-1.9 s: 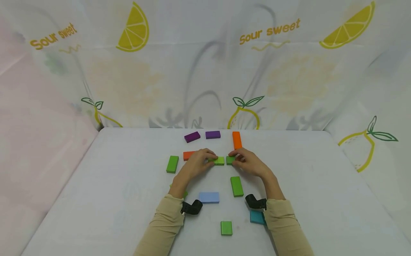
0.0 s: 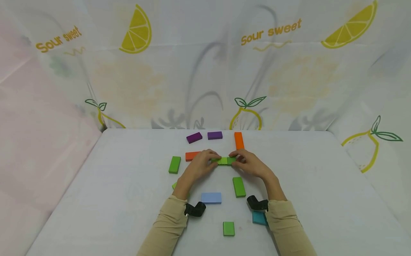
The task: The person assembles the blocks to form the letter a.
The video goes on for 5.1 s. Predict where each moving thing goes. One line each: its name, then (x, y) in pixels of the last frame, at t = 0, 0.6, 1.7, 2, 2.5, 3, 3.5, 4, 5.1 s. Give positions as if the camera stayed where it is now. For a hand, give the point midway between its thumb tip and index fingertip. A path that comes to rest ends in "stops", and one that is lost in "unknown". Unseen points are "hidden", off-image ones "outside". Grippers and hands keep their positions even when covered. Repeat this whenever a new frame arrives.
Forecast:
red-orange rectangular block: (191, 156) hidden (195, 156) (195, 156) (195, 156) (195, 155) (196, 156) (198, 158) (203, 161)
left hand: (216, 161) (210, 155) (194, 155) (193, 156) (194, 156) (194, 156) (196, 157) (198, 159) (203, 162)

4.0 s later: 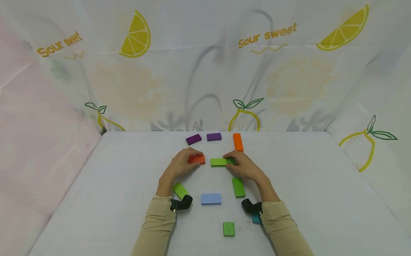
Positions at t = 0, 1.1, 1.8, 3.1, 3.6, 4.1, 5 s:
left hand: (198, 160) (202, 163) (204, 164) (205, 162) stops
right hand: (222, 162) (222, 163) (222, 162) (223, 158) (239, 142) (236, 137) (233, 138)

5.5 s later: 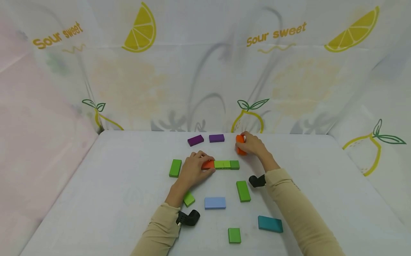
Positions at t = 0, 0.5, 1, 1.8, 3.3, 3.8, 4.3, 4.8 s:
long bright orange block: (241, 145) (239, 146) (238, 147) (234, 148) stops
right hand: (236, 140) (235, 140) (233, 142) (229, 143) (227, 146) (227, 146) (229, 149) (232, 157)

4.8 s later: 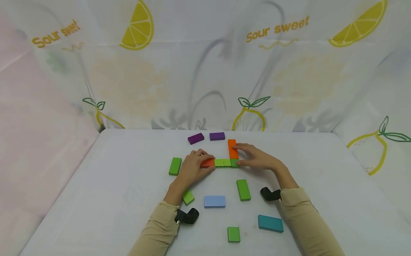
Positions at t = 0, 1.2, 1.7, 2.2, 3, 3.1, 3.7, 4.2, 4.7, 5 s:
left hand: (211, 164) (212, 163) (212, 164) (212, 163) (213, 159) (214, 156) (211, 138) (215, 137) stops

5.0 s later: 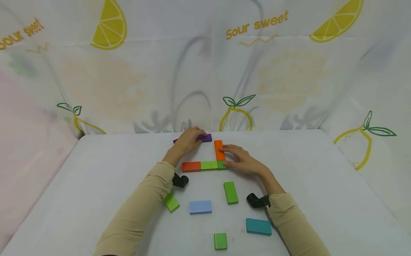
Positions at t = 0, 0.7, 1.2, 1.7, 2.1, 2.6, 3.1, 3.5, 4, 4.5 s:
left hand: (200, 139) (201, 142) (202, 143) (202, 143) (202, 143) (203, 143) (201, 142) (183, 138) (175, 139) (175, 142)

